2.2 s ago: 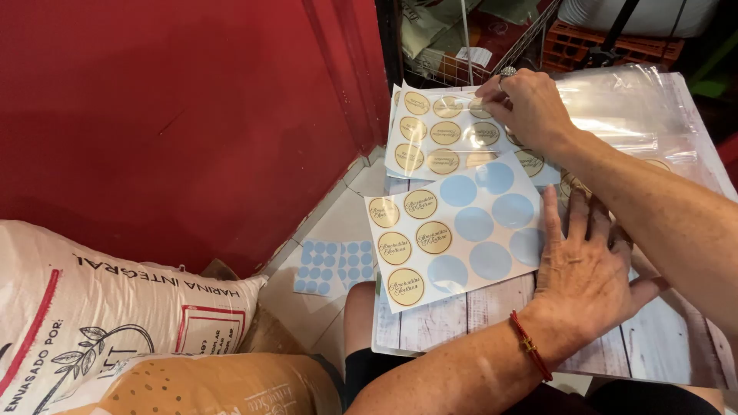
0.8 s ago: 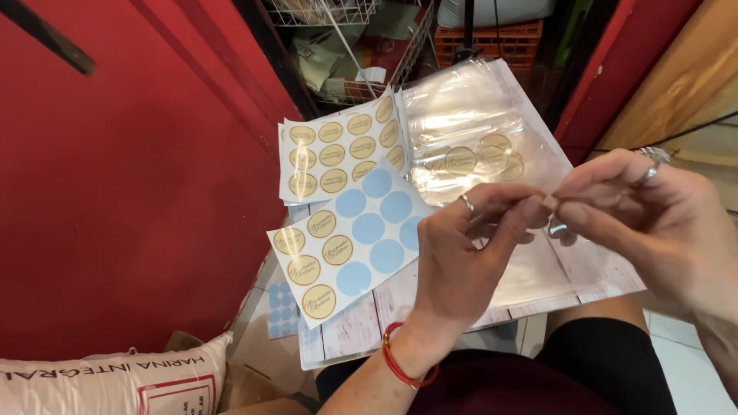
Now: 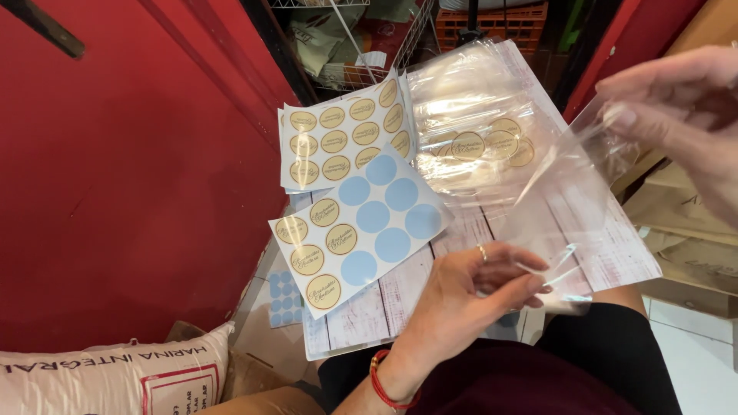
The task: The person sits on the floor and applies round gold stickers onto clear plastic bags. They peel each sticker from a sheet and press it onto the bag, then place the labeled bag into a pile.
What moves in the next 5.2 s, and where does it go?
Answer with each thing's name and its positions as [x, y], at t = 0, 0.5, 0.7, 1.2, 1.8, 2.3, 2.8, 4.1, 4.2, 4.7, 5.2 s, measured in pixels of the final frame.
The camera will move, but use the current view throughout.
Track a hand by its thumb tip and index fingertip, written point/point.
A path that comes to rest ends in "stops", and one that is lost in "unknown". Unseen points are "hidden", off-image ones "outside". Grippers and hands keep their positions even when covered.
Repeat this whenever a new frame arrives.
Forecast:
partly used sticker sheet with blue circles: [357, 228] [357, 228] [357, 228] [363, 223] [373, 236] [372, 230] [372, 237] [379, 225] [375, 222] [342, 222] [351, 213]
round gold sticker: [340, 239] [340, 239] [340, 239] [349, 233] [358, 242] [362, 244] [364, 253] [392, 229] [406, 217] [567, 189] [501, 270]
round gold sticker: [324, 212] [324, 212] [324, 212] [321, 211] [323, 215] [329, 209] [336, 212] [343, 202] [337, 197] [307, 210] [316, 200]
clear plastic bag: [565, 207] [511, 135] [504, 149] hidden hidden hidden hidden hidden hidden [510, 208] [510, 208]
left hand: [541, 291]/[545, 272] [503, 278]/[517, 283] [519, 320]/[519, 329] [323, 268]/[295, 253] [331, 281]/[333, 261] [345, 289]/[334, 266] [351, 294]/[335, 273] [338, 281]/[325, 260] [331, 275]/[318, 255] [317, 255]/[248, 233] [498, 275]/[507, 246]
right hand: [618, 113]/[617, 79] [503, 53]/[507, 68] [488, 87]/[494, 91] [401, 233]/[387, 215] [375, 280]/[358, 252] [364, 287]/[349, 264] [380, 285]/[358, 271] [405, 238]/[398, 232] [424, 226]/[416, 219] [589, 207]/[594, 195] [541, 287]/[545, 242]

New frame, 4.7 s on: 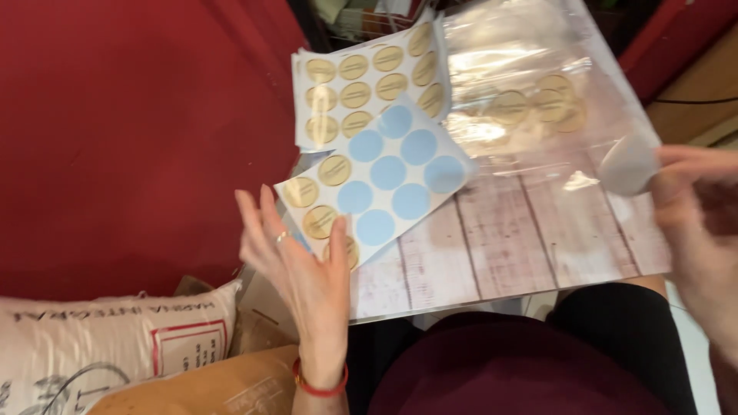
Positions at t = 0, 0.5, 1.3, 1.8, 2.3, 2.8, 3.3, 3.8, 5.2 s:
round gold sticker: [630, 165] [548, 249] [672, 160] [589, 187] [560, 191] [551, 193] [551, 200] [549, 203] [558, 193]
left hand: [342, 220]/[270, 192] [545, 254]/[556, 224] [559, 253]/[522, 172] [531, 255]/[520, 187] [540, 267]/[515, 181] [533, 268]/[513, 179] [536, 271]/[512, 178] [542, 280]/[511, 176] [535, 276]/[508, 178]
right hand: [659, 186]/[665, 173] [588, 271]/[601, 222] [686, 200]/[718, 168] [614, 194]/[617, 171] [582, 191]/[576, 182] [574, 190]/[571, 184] [574, 197]/[567, 188] [569, 198]/[564, 192] [579, 187]/[575, 185]

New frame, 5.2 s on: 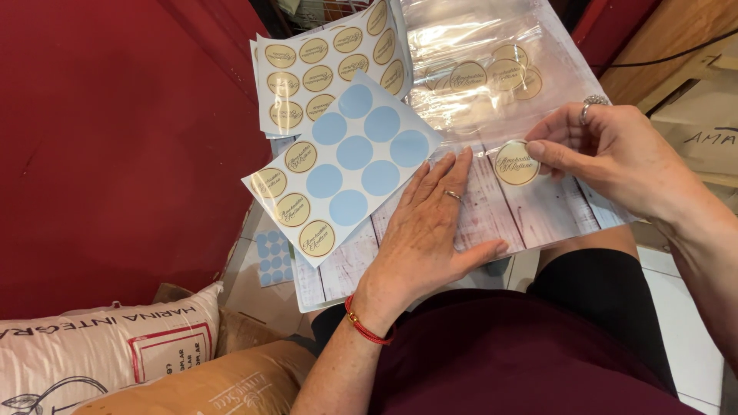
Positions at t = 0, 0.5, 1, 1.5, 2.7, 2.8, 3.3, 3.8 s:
round gold sticker: [517, 163] [508, 173] [506, 174] [506, 175] [511, 171] [513, 174] [547, 208] [501, 96]
clear plastic bag: [506, 160] [506, 160] [506, 160] [506, 160] [510, 160] [511, 164] [546, 197] [495, 78]
left hand: [502, 245]/[465, 153] [500, 244]/[466, 153] [504, 246]/[466, 152] [504, 247]/[466, 155] [523, 256]/[493, 162] [536, 260]/[510, 165] [517, 259]/[553, 216] [545, 287]/[543, 192]
right hand: [534, 153]/[532, 153] [523, 164]/[524, 165] [514, 171]/[520, 166] [511, 174]/[557, 166] [589, 198]/[596, 140] [585, 176]/[594, 123] [548, 131]/[559, 77] outside

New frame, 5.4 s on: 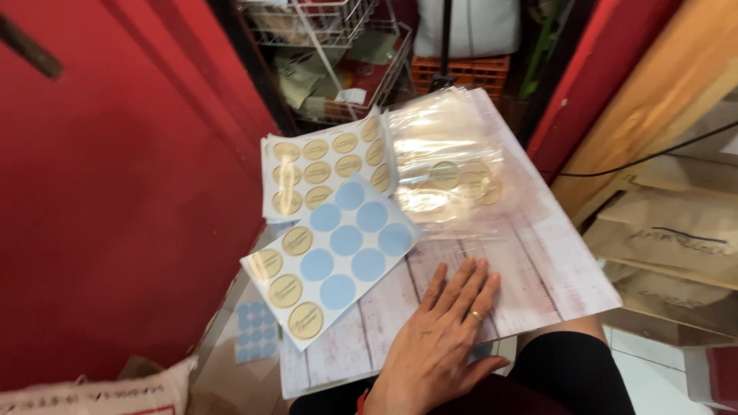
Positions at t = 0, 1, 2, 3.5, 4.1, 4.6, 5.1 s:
clear plastic bag: hidden hidden [407, 295] [465, 264] [544, 171] [485, 232] [460, 196]
clear plastic bag: hidden hidden [378, 266] [325, 197] [318, 214] stops
left hand: [504, 362]/[493, 273] [472, 344]/[401, 231] [383, 282]/[373, 292] [292, 188]/[286, 195] [445, 291]/[449, 282] [393, 254]/[387, 266] [362, 179]/[366, 167]

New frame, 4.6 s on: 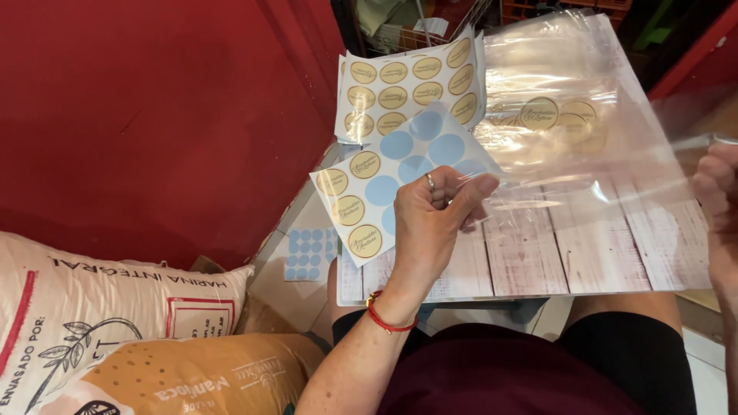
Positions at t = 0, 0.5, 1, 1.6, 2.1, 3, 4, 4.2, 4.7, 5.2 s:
partly used sticker sheet with blue circles: [398, 182] [398, 182] [398, 182] [398, 182] [398, 182] [398, 182] [374, 217] [368, 216] [372, 217] [365, 229]
round gold sticker: [364, 165] [364, 165] [364, 165] [364, 165] [364, 165] [364, 165] [350, 188] [347, 193] [354, 202] [359, 211]
clear plastic bag: [600, 179] [577, 133] [544, 177] [557, 199] [553, 211] [558, 215] stops
left hand: [489, 184]/[478, 198] [468, 97]/[475, 83] [478, 98]/[483, 95] [514, 182]/[514, 124] [547, 242]/[535, 184] [376, 237]/[327, 195] [335, 229]/[339, 223] [336, 231]/[340, 226] [346, 231]/[347, 226] [345, 230]/[342, 218]
right hand: [735, 166]/[727, 160] [711, 199]/[696, 181] [590, 253]/[572, 232] [617, 266]/[595, 244] [592, 280]/[560, 244] [528, 259]/[516, 220] [354, 232]/[344, 200] [356, 228]/[346, 211] [370, 219]/[356, 211] [368, 233]/[356, 212]

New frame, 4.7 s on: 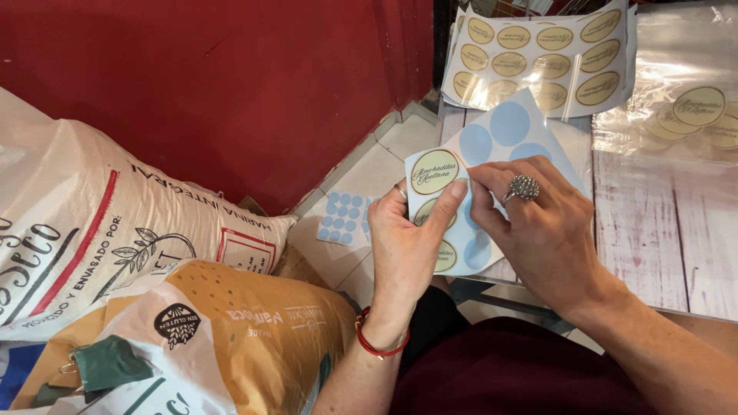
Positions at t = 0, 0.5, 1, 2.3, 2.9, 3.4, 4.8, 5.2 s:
partly used sticker sheet with blue circles: [490, 182] [479, 193] [480, 195] [530, 161] stops
round gold sticker: [464, 165] [469, 175] [494, 182] [666, 221] outside [691, 238] [673, 236] [674, 237]
left hand: [460, 191]/[455, 187] [461, 189]/[453, 178] [469, 193]/[460, 175] [672, 233]/[664, 206] [678, 311]/[700, 254] [646, 319]/[689, 290] [638, 303]/[653, 272] [637, 302]/[654, 272]
right hand: [481, 185]/[478, 172] [481, 198]/[477, 173] [506, 181]/[507, 168] [695, 263]/[709, 232] outside [727, 247]/[722, 242] [701, 239]/[694, 238] [701, 239]/[693, 238]

